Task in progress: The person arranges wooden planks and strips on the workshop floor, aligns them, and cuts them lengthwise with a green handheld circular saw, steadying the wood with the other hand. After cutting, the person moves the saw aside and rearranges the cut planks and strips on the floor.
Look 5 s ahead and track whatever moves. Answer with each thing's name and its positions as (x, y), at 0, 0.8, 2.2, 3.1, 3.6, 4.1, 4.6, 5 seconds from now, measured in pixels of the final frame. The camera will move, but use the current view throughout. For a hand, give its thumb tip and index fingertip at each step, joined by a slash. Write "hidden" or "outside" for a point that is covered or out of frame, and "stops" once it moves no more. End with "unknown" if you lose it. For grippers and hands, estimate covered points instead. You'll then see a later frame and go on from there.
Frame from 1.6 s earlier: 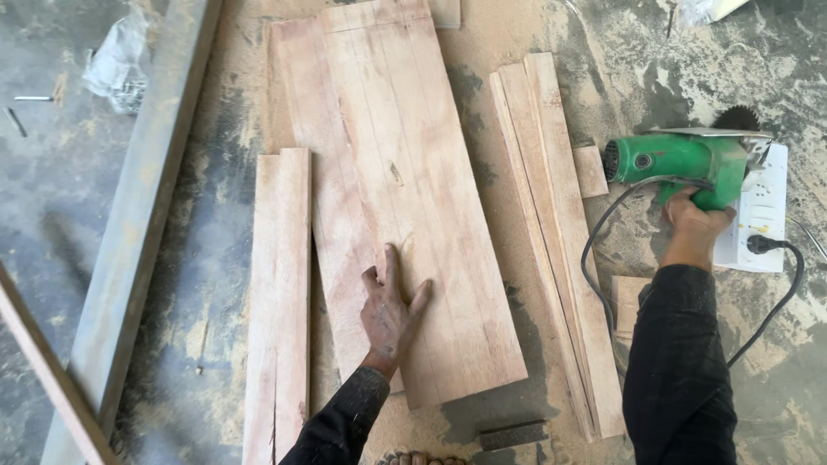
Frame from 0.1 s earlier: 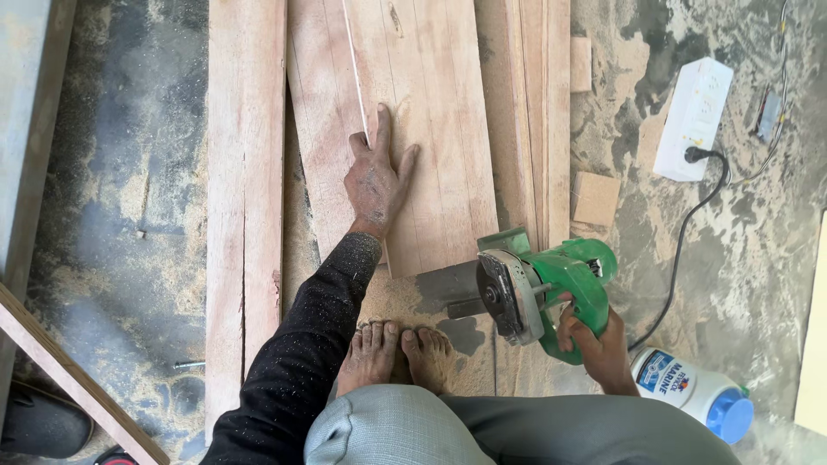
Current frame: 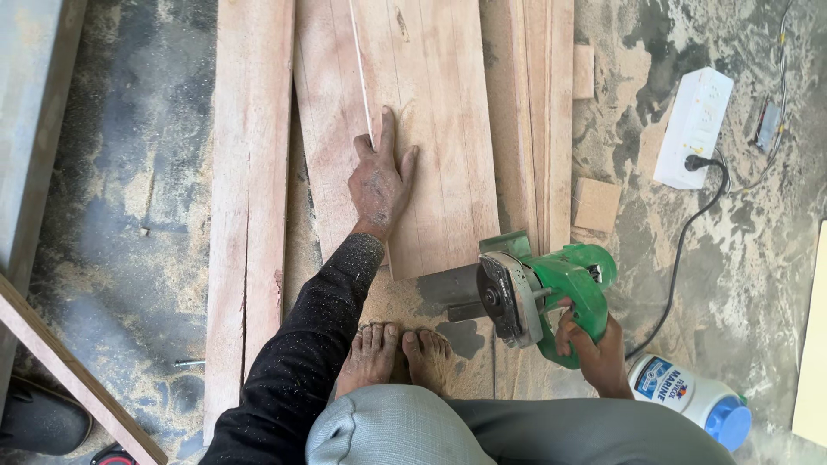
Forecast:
green circular saw: (543, 292) (542, 293) (542, 276) (537, 264) (537, 253) (536, 240) (535, 230) (534, 220)
left hand: (415, 146)/(382, 108) (414, 144)/(360, 111) stops
right hand: (572, 328)/(563, 303) (567, 326)/(561, 307) (561, 316)/(556, 295) (559, 304)/(554, 288) (557, 291)/(553, 276) (554, 276)/(552, 263) (553, 264)/(550, 251) (552, 252)/(547, 241)

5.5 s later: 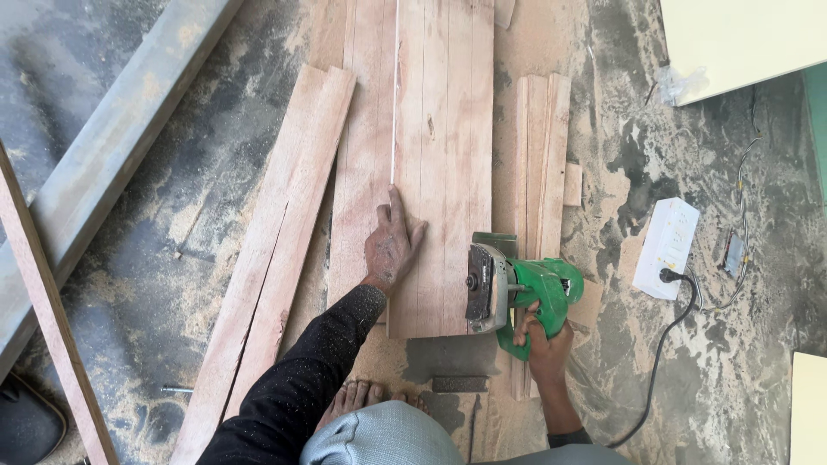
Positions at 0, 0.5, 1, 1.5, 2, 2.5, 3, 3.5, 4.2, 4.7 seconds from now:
green circular saw: (522, 291) (522, 279) (521, 264) (522, 250) (523, 234) (523, 217) (522, 202) (522, 189) (522, 171) (521, 156)
right hand: (530, 317)/(530, 310) (529, 305)/(529, 296) (528, 288)/(530, 279) (529, 270)/(531, 263) (530, 254)/(530, 246) (530, 237)/(529, 230) (530, 220)/(529, 213) (529, 204)/(528, 198) (526, 183)/(527, 178) (526, 168)/(526, 164)

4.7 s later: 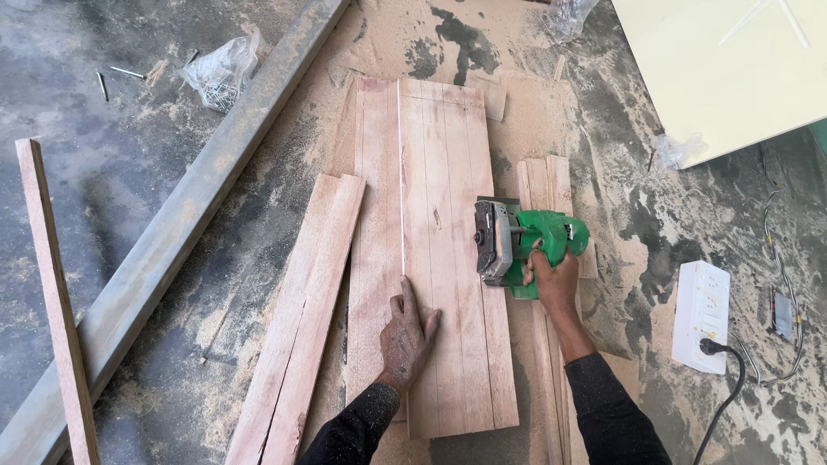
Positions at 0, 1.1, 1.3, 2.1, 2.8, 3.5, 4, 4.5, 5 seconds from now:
green circular saw: (527, 240) (522, 214) (522, 209) (518, 184) (515, 169) (512, 150) (511, 143) (510, 134) (509, 124)
left hand: (437, 310)/(399, 279) (435, 313)/(397, 282) (434, 314)/(397, 283) (431, 316)/(395, 286) (431, 319)/(393, 288) (431, 321)/(394, 291) (431, 324)/(394, 296) stops
right hand: (534, 251)/(533, 247) (527, 219)/(526, 217) (526, 214)/(525, 213) (522, 187)/(521, 188) (519, 170)/(518, 170) (517, 150)/(516, 152) (517, 141)/(515, 143) (517, 133)/(515, 135) (518, 123)/(516, 124)

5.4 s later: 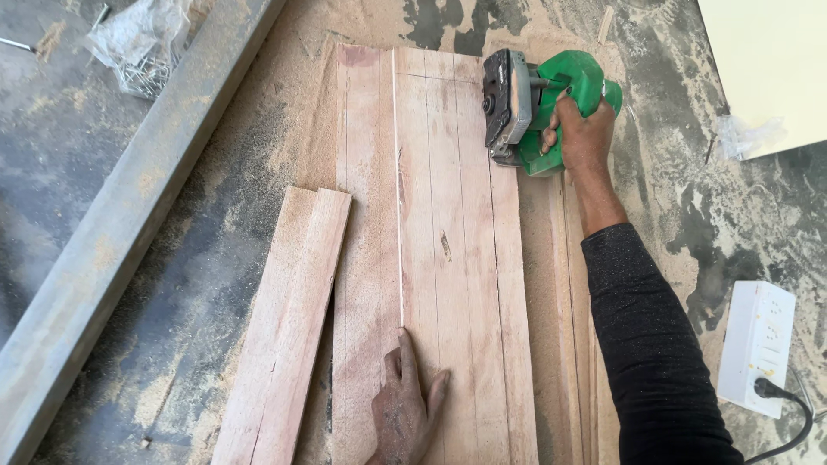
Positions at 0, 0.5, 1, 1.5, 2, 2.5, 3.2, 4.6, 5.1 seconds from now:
green circular saw: (548, 105) (544, 88) (542, 75) (556, 84) (756, 293) (762, 416) outside stops
wide wooden plank with pencil lines: (457, 282) (457, 282) (457, 282) (457, 282) (457, 282) (457, 282) (457, 282) (445, 294) (445, 295)
narrow wooden strip with dark-marked edge: hidden hidden hidden (501, 281) (501, 281) (501, 281) (501, 281) (560, 349) (609, 371)
left hand: (443, 373)/(399, 334) (443, 374)/(401, 337) (446, 373)/(402, 334) (442, 364)/(396, 328) (435, 361)/(385, 319) (433, 353)/(380, 308) (413, 350)/(376, 309) (383, 395)/(360, 357) (387, 402)/(359, 362)
right hand: (560, 98)/(558, 100) (558, 82)/(556, 83) (557, 72)/(552, 68) (563, 94)/(566, 81) (754, 308)/(748, 304) (762, 375)/(758, 372) (573, 430)/(578, 420) outside/(563, 451) outside/(575, 464)

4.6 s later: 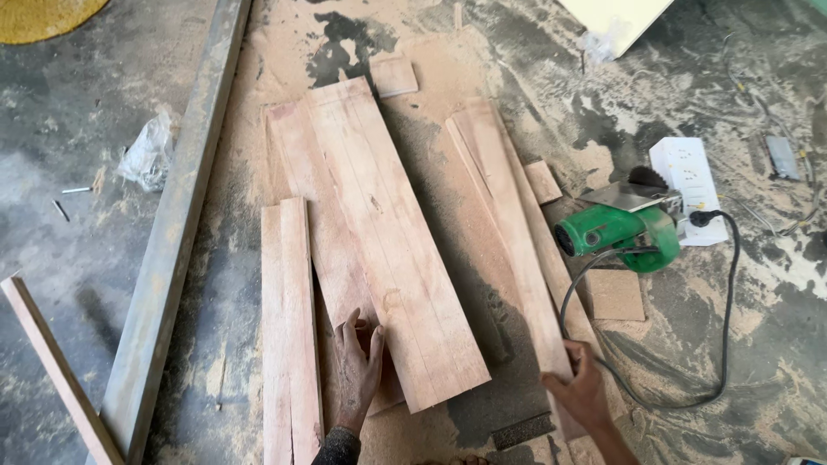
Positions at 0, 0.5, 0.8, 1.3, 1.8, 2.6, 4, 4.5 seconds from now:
narrow wooden strip with dark-marked edge: (522, 258) (558, 255) (559, 253) (595, 233) (609, 191) (541, 242) (543, 230) (543, 230)
left hand: (379, 328)/(356, 311) (382, 332)/(357, 315) (382, 332)/(358, 315) (380, 333)/(358, 315) (378, 335)/(356, 317) (380, 334)/(358, 316) (387, 312)/(370, 298) (411, 329)/(385, 301)
right hand: (541, 373)/(567, 344) (609, 363)/(573, 346) (617, 366)/(572, 338) (684, 288)/(606, 276) (666, 212)/(598, 204) (585, 364)/(591, 355) (447, 315)/(470, 306) (470, 308)/(488, 301)

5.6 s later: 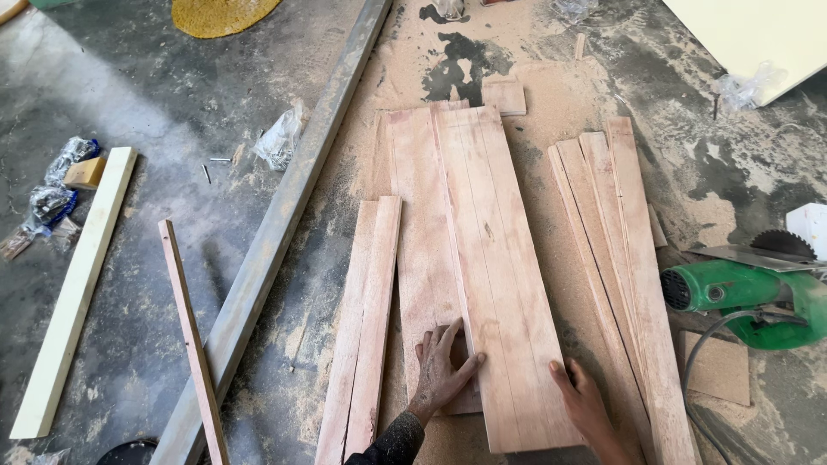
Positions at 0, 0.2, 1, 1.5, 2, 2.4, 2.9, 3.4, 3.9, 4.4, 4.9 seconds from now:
green circular saw: (747, 294) (747, 294) (747, 294) (747, 294) (747, 294) (747, 294) (747, 294) (760, 299) (756, 292) (648, 446) outside
wide wooden plank with pencil lines: (499, 271) (499, 270) (498, 258) (496, 251) (497, 250) (498, 262) (506, 259) (501, 254) (504, 266) stops
left hand: (484, 358)/(457, 321) (486, 358)/(457, 321) (484, 361)/(458, 323) (483, 365)/(458, 329) (505, 331)/(468, 285) (508, 316)/(469, 277) (488, 288)/(469, 260) (487, 290)/(470, 263) (486, 288)/(467, 259) (487, 289)/(465, 263) (491, 289)/(472, 261)
right hand: (552, 361)/(572, 363) (555, 363)/(570, 368) (556, 377)/(554, 373) (551, 367)/(550, 367) (554, 367)/(553, 364) (555, 374)/(550, 372) (698, 371)/(660, 360) outside/(777, 307) outside/(820, 280) outside/(684, 464) outside

